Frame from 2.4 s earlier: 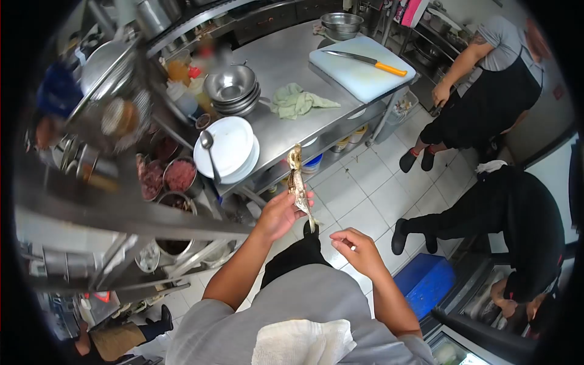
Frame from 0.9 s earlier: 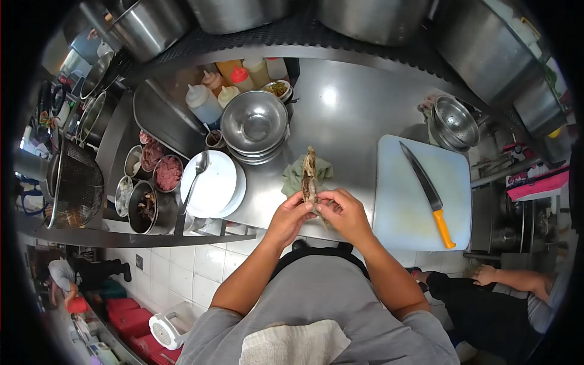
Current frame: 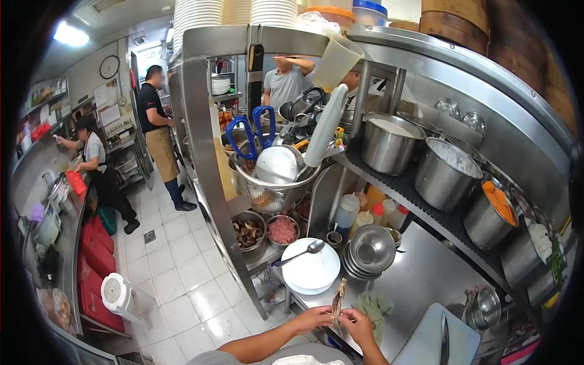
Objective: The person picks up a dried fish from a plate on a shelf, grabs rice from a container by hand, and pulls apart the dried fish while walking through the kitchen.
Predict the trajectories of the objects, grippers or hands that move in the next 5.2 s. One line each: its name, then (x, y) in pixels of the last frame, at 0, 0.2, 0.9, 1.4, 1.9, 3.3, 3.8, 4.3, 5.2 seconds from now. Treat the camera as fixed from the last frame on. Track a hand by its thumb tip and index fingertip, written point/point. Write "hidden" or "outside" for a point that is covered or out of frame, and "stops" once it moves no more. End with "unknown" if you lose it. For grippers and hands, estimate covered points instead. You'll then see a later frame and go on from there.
dried fish: (338, 304) (335, 306) (351, 307) (350, 296) (353, 297) (348, 297) (344, 295) (339, 293) (345, 305)
left hand: (333, 314)/(340, 309) (330, 317)/(337, 313) (345, 319)/(352, 314) (345, 311)/(350, 307) (348, 313)/(353, 309) (344, 312)/(350, 305) (344, 307)/(351, 300) (340, 300)/(346, 295) (342, 317)/(346, 307)
right hand: (340, 317)/(343, 311) (337, 320)/(340, 314) (350, 322)/(354, 317) (350, 314)/(354, 309) (352, 314)/(356, 308) (349, 312)/(352, 309) (351, 309)/(353, 306) (354, 307)/(355, 302) (350, 314)/(352, 307)

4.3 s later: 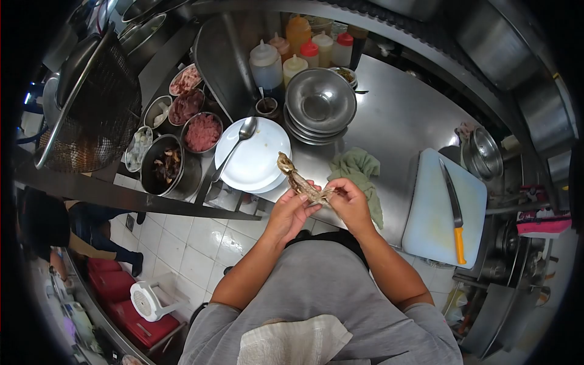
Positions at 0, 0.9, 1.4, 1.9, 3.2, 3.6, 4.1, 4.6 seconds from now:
dried fish: (300, 182) (315, 195) (298, 194) (308, 222) (323, 286) (326, 284) (342, 266) (347, 257)
left hand: (305, 193)/(311, 180) (319, 214)/(317, 198) (311, 215)/(309, 196) (325, 238)/(318, 220) (333, 286)/(330, 276) (333, 284)/(331, 273) (353, 270)/(351, 257) (361, 267)/(355, 252)
right hand: (329, 194)/(326, 186) (327, 206)/(326, 193) (322, 212)/(320, 203) (343, 227)/(338, 221) (360, 275)/(358, 274) (365, 267)/(363, 266) (385, 242)/(382, 240) (381, 258)/(376, 254)

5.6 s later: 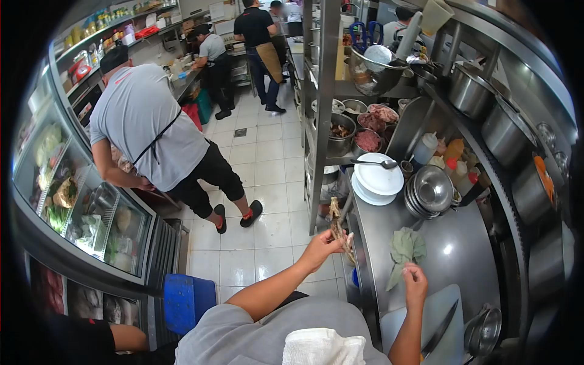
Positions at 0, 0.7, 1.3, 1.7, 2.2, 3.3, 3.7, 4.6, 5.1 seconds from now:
dried fish: (339, 228) (324, 239) (322, 241) (318, 241) (322, 243) (337, 218) (343, 216) (322, 228) (328, 230)
left hand: (342, 237)/(346, 231) (327, 244)/(330, 241) (326, 246)/(329, 243) (323, 247)/(326, 245) (326, 247)/(328, 244) (345, 225)/(345, 224) (353, 224)/(350, 224) (330, 235)/(331, 232) (330, 238)/(335, 230)
right hand: (406, 269)/(407, 268) (439, 252)/(433, 248) outside outside outside (339, 266)/(341, 257) (326, 266)/(329, 260) (400, 354)/(407, 350) (390, 252)/(386, 244)

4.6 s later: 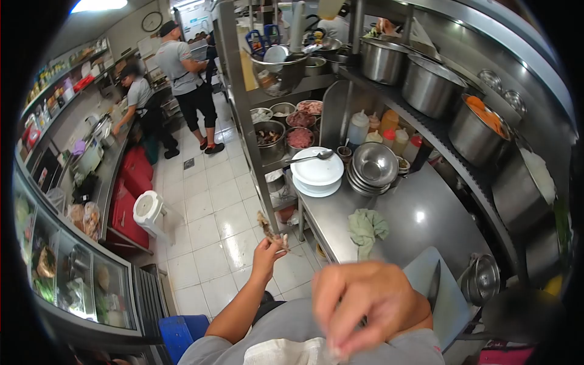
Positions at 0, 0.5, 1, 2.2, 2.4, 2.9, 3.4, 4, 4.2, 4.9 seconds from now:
dried fish: (270, 234) (272, 234) (291, 232) (292, 235) (287, 234) (259, 241) (230, 270) (223, 309) (215, 299) (227, 314)
left hand: (279, 237)/(281, 235) (275, 240)/(280, 231) (298, 249)/(299, 233) (296, 246)/(300, 236) (289, 241)/(294, 233) (268, 251)/(269, 246) (239, 280)/(234, 279) (230, 314)/(225, 316) (223, 303)/(218, 306) (234, 320)/(229, 322)
right hand: (331, 340)/(330, 334) (327, 238)/(320, 231) (309, 250)/(311, 247) (317, 246)/(315, 248) (322, 243)/(319, 245) (337, 257)/(337, 258) (314, 282)/(317, 279) (303, 282)/(308, 283) (305, 268)/(310, 267) (286, 221)/(291, 221)

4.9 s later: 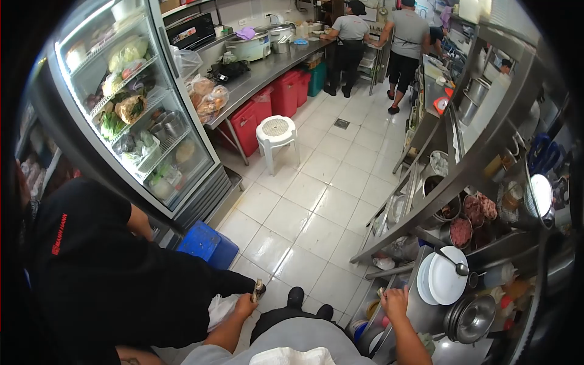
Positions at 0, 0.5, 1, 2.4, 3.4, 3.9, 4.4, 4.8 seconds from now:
dried fish: (256, 291) (263, 295) (251, 311) (253, 307) hidden hidden hidden hidden
left hand: (256, 301)/(251, 297) (263, 306)/(258, 302) (255, 322)/(250, 319) (254, 318)/(248, 318) unknown
right hand: (382, 291)/(386, 294) (386, 297)/(389, 297) (377, 312)/(382, 314) stops

